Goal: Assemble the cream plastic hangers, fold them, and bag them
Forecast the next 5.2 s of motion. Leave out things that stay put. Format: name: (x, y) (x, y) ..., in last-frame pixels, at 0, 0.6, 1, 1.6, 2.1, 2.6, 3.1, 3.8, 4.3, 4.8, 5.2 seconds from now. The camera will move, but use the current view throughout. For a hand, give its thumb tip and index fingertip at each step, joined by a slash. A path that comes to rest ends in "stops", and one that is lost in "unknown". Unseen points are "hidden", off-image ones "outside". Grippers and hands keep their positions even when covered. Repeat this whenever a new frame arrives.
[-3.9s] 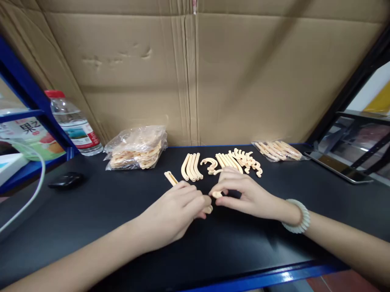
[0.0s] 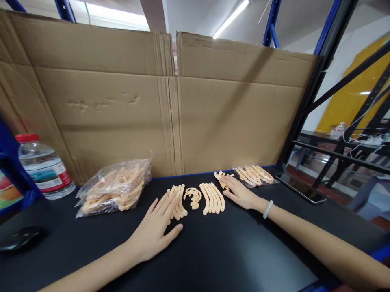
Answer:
cream hanger arm: (166, 204) (167, 198) (165, 190) (165, 193) (162, 193) (166, 188) (166, 188) (166, 188) (166, 188) (162, 191) (159, 192)
cream hanger hook: hidden hidden hidden hidden hidden hidden hidden hidden (195, 176) (193, 176) (199, 166)
bunch of cream hanger arms: (179, 201) (177, 196) (174, 187) stops
bunch of cream hanger arms: (212, 198) (212, 192) (210, 184) (210, 184) stops
bunch of cream hanger hooks: (193, 196) (193, 196) (193, 196) (186, 192) (192, 184) stops
left hand: (179, 224)/(181, 196) (184, 242)/(189, 209) (183, 224)/(184, 196) (183, 224)/(185, 198) (182, 224)/(184, 197) (174, 213)/(180, 197) (174, 215)/(179, 198) (173, 202)/(174, 188) (167, 204)/(169, 189) (163, 202)/(169, 195) (161, 197)/(165, 196)
right hand: (224, 192)/(219, 179) (215, 232)/(204, 210) (212, 216)/(205, 196) (186, 201)/(182, 187) (204, 197)/(199, 178) (228, 192)/(223, 192) (232, 192)/(227, 193) (229, 191)/(224, 191) (199, 178)/(196, 178) (196, 178)/(194, 180) (205, 161)/(205, 163)

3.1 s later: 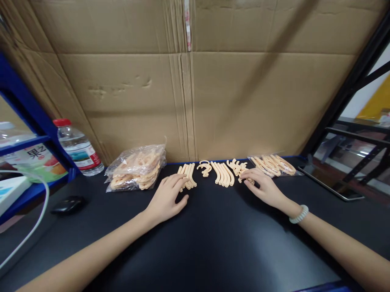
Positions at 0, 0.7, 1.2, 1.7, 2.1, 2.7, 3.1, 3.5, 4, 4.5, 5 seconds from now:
cream hanger arm: (179, 173) (179, 173) (178, 172) (175, 174) (172, 176) (183, 191) (189, 190) (188, 196) (197, 185) (184, 197) (190, 201)
cream hanger hook: hidden hidden (206, 163) (204, 163) (211, 152) (211, 178) (219, 186) (215, 189) (225, 187) (224, 188) (218, 186)
left hand: (187, 197)/(191, 182) (185, 185)/(187, 172) (180, 187)/(182, 173) (176, 185)/(181, 178) (174, 180)/(177, 180) (193, 192)/(193, 193) (201, 207)/(199, 207) (201, 206)/(196, 204) (197, 206)/(190, 207) (203, 204)/(199, 203) (205, 209)/(204, 208)
right hand: (245, 180)/(240, 181) (242, 178)/(236, 178) (211, 165)/(207, 164) (208, 164)/(206, 166) (218, 147)/(217, 149) (223, 182)/(218, 184) (215, 196)/(215, 185) (208, 209)/(207, 208) (212, 202)/(214, 200) (214, 200)/(215, 198) (211, 202)/(212, 205)

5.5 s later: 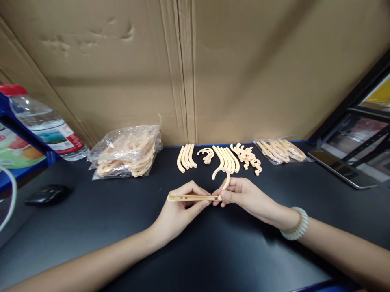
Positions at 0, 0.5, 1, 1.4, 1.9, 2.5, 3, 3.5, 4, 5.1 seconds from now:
cream hanger arm: (194, 198) (195, 201) (194, 193) (192, 184) (185, 186) (184, 185) (181, 186) (180, 187) (182, 190) (185, 192)
cream hanger hook: (225, 175) (222, 177) (222, 178) (224, 177) (214, 173) (205, 173) (201, 173) (200, 177) (199, 186) (201, 190)
cream hanger arm: hidden hidden hidden hidden hidden hidden (235, 163) (230, 160) (228, 172) (223, 184)
left hand: (212, 200)/(207, 200) (212, 206)/(208, 205) (214, 204)/(210, 205) (211, 197)/(203, 193) (214, 196)/(208, 192) (216, 195)/(212, 195) (213, 194)/(209, 192) (212, 195)/(209, 193) (215, 201)/(212, 199) (216, 203)/(212, 202)
right hand: (218, 194)/(218, 197) (214, 197)/(219, 200) (213, 196)/(220, 198) (213, 195)/(218, 195) (221, 177)/(216, 178) (222, 169)/(212, 167) (243, 155)/(237, 154) (232, 171)/(231, 168) (218, 193)/(216, 189) (214, 200)/(213, 197)

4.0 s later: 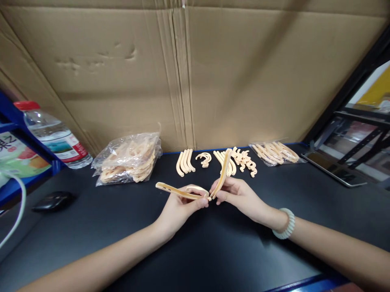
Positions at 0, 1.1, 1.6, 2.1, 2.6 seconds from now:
cream hanger arm: (180, 192) (183, 194) (183, 188) (181, 183) (192, 195)
cream hanger hook: (196, 188) (198, 192) (199, 180) (222, 179) (225, 178)
cream hanger arm: (223, 174) (219, 186) (217, 176) (227, 189) (234, 189)
left hand: (211, 201)/(208, 200) (212, 204)/(209, 203) (212, 200)/(206, 200) (206, 191)/(199, 193) (186, 193)/(184, 191)
right hand: (215, 194)/(212, 191) (210, 201)/(210, 199) (209, 200)/(211, 196) (230, 186)/(230, 182) (238, 185)/(238, 183)

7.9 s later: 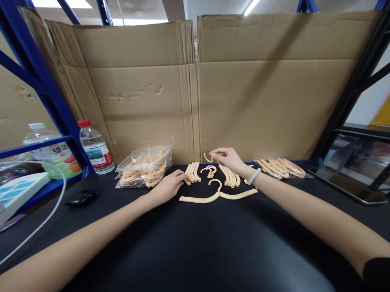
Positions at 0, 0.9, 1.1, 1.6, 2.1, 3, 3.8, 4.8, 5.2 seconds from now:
cream hanger hook: (208, 157) (229, 158) (231, 162) (228, 176) (217, 177) (218, 181) (219, 185) (204, 182) (207, 182)
cream hanger arm: (186, 176) (180, 175) (185, 173) (190, 195) (195, 195) (196, 197) (194, 194) (182, 195) (184, 196)
left hand: (182, 182)/(190, 182) (173, 179)/(179, 172) (187, 178)/(188, 172) (204, 195)/(195, 197) (203, 199)/(196, 197) (204, 201)/(197, 198) (208, 199)/(201, 198) (211, 202)/(212, 202) (211, 202)/(208, 204)
right hand: (210, 158)/(208, 159) (234, 169)/(237, 165) (232, 172)/(231, 172) (220, 185)/(224, 187) (213, 196)/(215, 199) (215, 199)/(217, 200) (212, 203)/(217, 204) (224, 183)/(221, 184) (233, 164)/(231, 166)

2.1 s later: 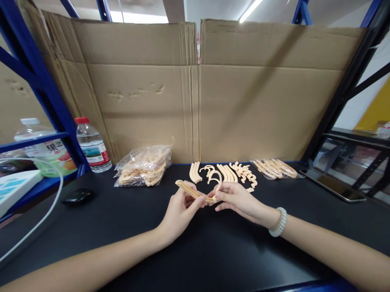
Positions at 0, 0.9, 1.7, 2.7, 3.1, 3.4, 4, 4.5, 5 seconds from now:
cream hanger hook: (218, 177) (219, 181) (220, 184) (204, 181) (207, 181) (207, 181) (211, 188) (208, 184) (206, 189)
cream hanger arm: (195, 194) (196, 196) (194, 193) (183, 194) (185, 195) (184, 194) (180, 202) (182, 198) (182, 199)
cream hanger arm: hidden hidden hidden hidden (231, 169) (229, 173) (222, 171) (223, 181) (225, 182)
left hand: (205, 198)/(197, 195) (205, 199)/(198, 196) (210, 197)/(202, 196) (212, 200)/(212, 201) (212, 200)/(208, 203) (212, 200)/(208, 202) (212, 204)/(209, 202) stops
right hand: (214, 195)/(215, 197) (215, 197)/(217, 198) (213, 201)/(218, 202) (222, 183)/(220, 184) (232, 164)/(230, 166) (236, 163)/(232, 165) (225, 184)/(224, 180) (217, 198)/(217, 194) (215, 200)/(215, 195)

